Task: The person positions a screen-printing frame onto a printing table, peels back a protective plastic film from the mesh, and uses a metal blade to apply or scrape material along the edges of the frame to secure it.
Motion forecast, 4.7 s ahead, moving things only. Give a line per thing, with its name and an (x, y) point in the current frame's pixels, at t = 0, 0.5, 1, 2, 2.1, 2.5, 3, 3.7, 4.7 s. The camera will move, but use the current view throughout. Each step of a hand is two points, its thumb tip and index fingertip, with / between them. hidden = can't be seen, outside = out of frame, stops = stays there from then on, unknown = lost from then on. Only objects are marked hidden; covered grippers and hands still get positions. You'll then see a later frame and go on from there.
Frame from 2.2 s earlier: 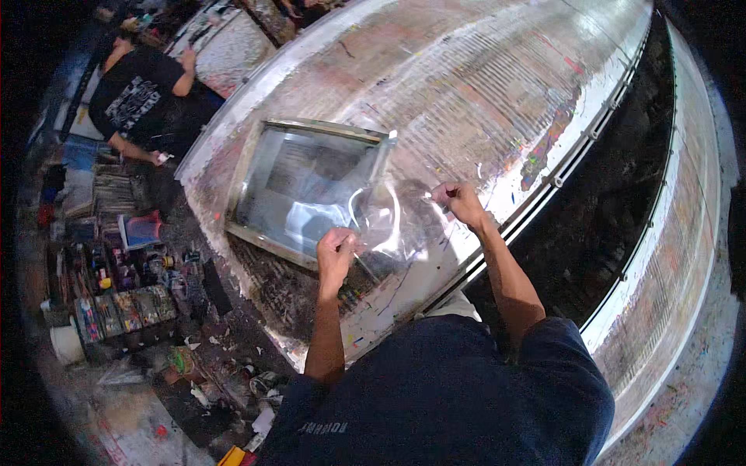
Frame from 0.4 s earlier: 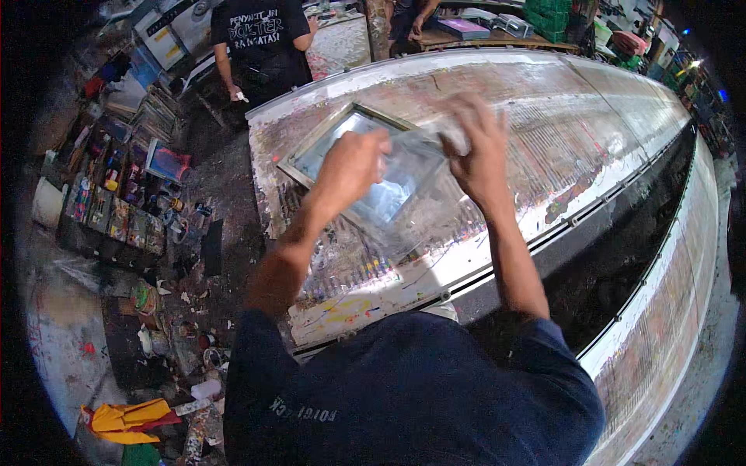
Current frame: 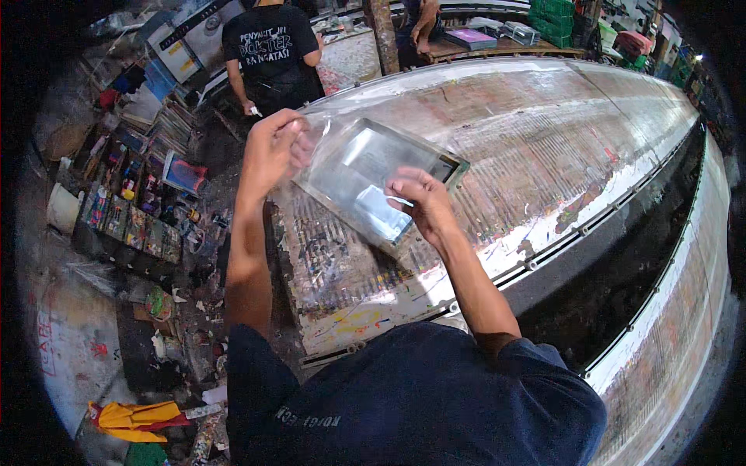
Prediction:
clear plastic sheet: (353, 175) (330, 183) (321, 180) (305, 195) (308, 193) (335, 193) (347, 200) (351, 200) (354, 200)
left hand: (297, 123)/(308, 131) (267, 163)/(276, 168) (255, 153)/(263, 161) (216, 164)/(226, 169) (231, 160)/(240, 169) (265, 157)/(271, 172) (278, 170)/(283, 183) (287, 166)/(293, 175) (290, 161)/(296, 172)
right hand: (400, 182)/(401, 172) (393, 195)/(390, 186) (402, 227)/(377, 189) (393, 272)/(354, 229) (395, 269)/(360, 226) (406, 238)/(378, 213) (409, 236)/(380, 215) (418, 244)/(386, 232) (428, 245)/(395, 207)

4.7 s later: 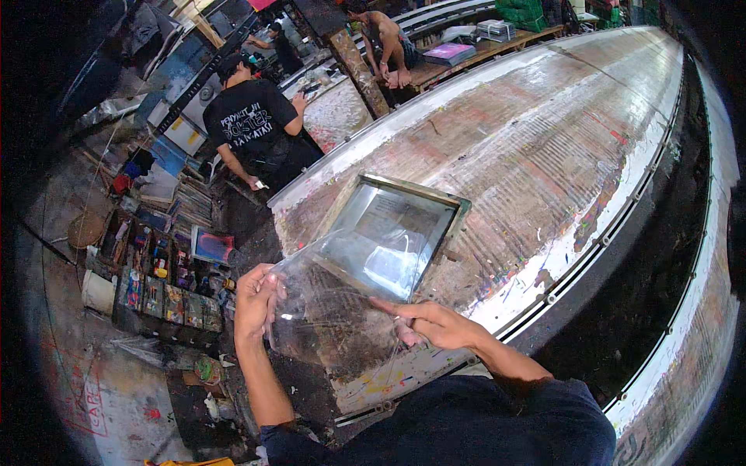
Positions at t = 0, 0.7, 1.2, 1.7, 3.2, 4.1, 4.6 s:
clear plastic sheet: (336, 298) (216, 191) (164, 181) (158, 192) (206, 219) (400, 328) (385, 327)
left hand: (273, 270)/(282, 276) (123, 121)/(137, 112) (67, 131)/(79, 104) (61, 146)/(72, 119) (136, 195)/(141, 191) (372, 335)/(370, 337) (347, 327)/(348, 329)
right hand: (413, 329)/(373, 300) (334, 236)/(284, 185) (284, 252)/(218, 193) (263, 257)/(199, 199) (293, 266)/(263, 227) (438, 341)/(424, 320) (424, 333)/(436, 299)

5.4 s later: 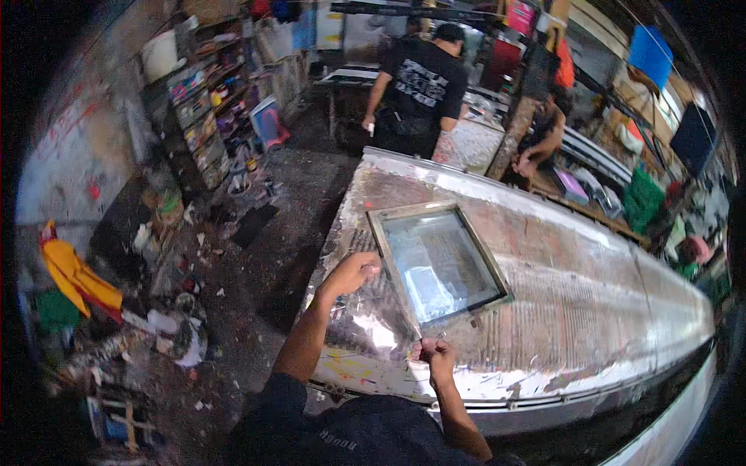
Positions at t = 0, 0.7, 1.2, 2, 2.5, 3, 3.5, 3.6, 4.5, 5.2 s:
clear plastic sheet: (385, 312) (376, 315) (366, 311) (350, 278) (434, 344) (431, 367) (365, 345) (364, 341) (358, 316) (354, 320)
left hand: (376, 269)/(376, 271) (360, 283)/(358, 283) (347, 290)/(344, 293) (312, 278)/(314, 277) (388, 324)/(389, 325) (375, 351)/(375, 354) (322, 342)/(325, 346) (323, 333)/(325, 337) (333, 319)/(332, 318) (326, 298)/(323, 299)
right hand: (424, 340)/(421, 343) (416, 340)/(413, 344) (408, 342)/(406, 346) (398, 285)/(396, 292) (477, 350)/(476, 354) (503, 370)/(499, 370) (411, 354)/(409, 359) (406, 351)/(405, 357) (388, 325)/(383, 327) (383, 350)/(382, 353)

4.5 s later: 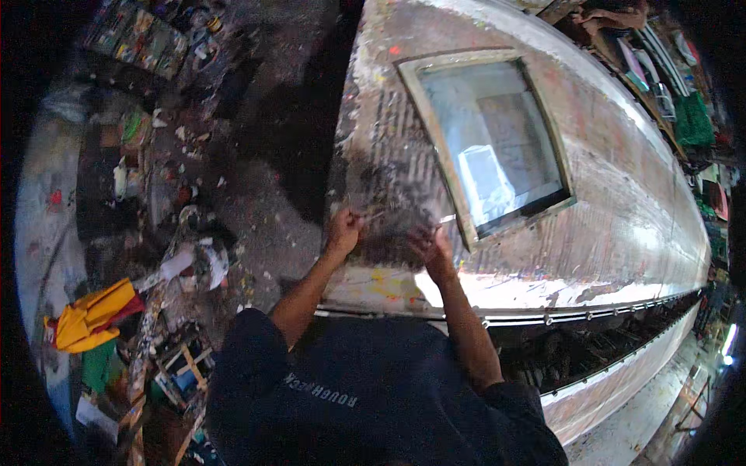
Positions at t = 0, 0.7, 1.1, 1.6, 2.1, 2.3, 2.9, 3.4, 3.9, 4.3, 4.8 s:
clear plastic sheet: (396, 210) (395, 229) (384, 223) (389, 225) (392, 222) (392, 222) (386, 217) (387, 220) (386, 219) (391, 217) (396, 226)
left hand: (364, 217)/(363, 213) (354, 202)/(350, 203) (341, 201)/(337, 206) (365, 196)/(356, 190) (368, 191)/(364, 187) (367, 189)/(364, 185) (355, 181)/(355, 172) (353, 183)/(355, 177) (357, 186)/(358, 181) (356, 185)/(356, 175) (403, 240)/(406, 215)
right hand: (438, 229)/(427, 220) (433, 260)/(430, 260) (425, 251)/(422, 255) (422, 253)/(421, 259) (421, 254)/(421, 261) (422, 253)/(421, 262) (422, 239)/(427, 250) (418, 238)/(429, 251) (378, 264)/(389, 237) (382, 289)/(388, 259) (381, 288)/(387, 258)

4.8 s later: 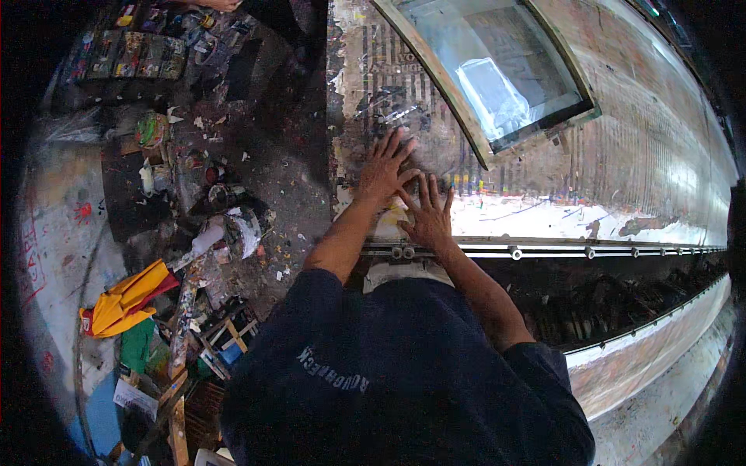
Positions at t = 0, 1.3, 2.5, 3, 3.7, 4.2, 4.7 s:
clear plastic sheet: (402, 151) (399, 127) stops
metal blade with green paint: hidden hidden hidden hidden (227, 301) (225, 299) (271, 268)
left hand: (415, 167)/(414, 141) (377, 157)/(354, 142) (161, 357)/(162, 353) (153, 367)/(152, 363) (226, 308)/(234, 310) (186, 295)/(199, 297) (203, 240)/(230, 235)
right hand: (400, 222)/(401, 188) (421, 203)/(418, 174) (260, 227)/(259, 220) (252, 236)/(255, 231) (205, 284)/(189, 279) (265, 298)/(276, 299) (331, 299)/(338, 302)

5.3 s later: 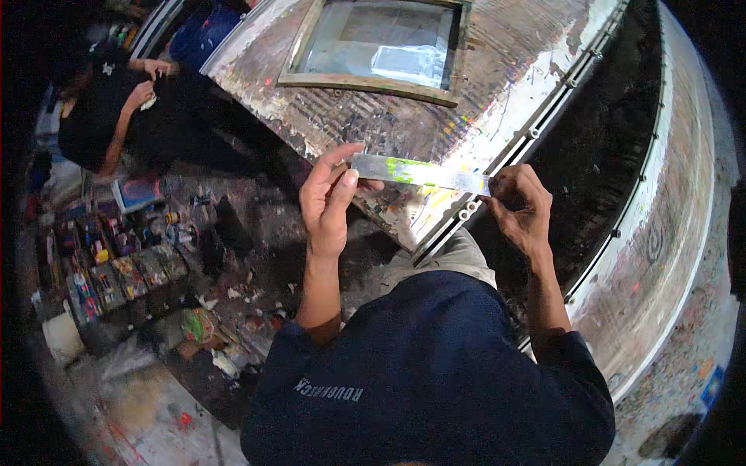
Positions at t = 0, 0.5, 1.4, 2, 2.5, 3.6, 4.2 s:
clear plastic sheet: (371, 140) (381, 158) (379, 163) (394, 150) (387, 140) stops
metal blade with green paint: (420, 174) (476, 174) (435, 156) (419, 136) (423, 148) (415, 140) (418, 140)
left hand: (353, 173)/(358, 145) (362, 157)/(348, 155) (334, 164)/(333, 168) (395, 159)/(375, 143) (402, 163)/(363, 142) (393, 159)/(373, 141) (393, 158)/(374, 141)
right hand: (487, 200)/(502, 190) (498, 185)/(502, 178) (473, 167)/(472, 161) (459, 145)/(446, 132) (461, 153)/(442, 139) (453, 137)/(436, 129) (455, 137)/(438, 129)

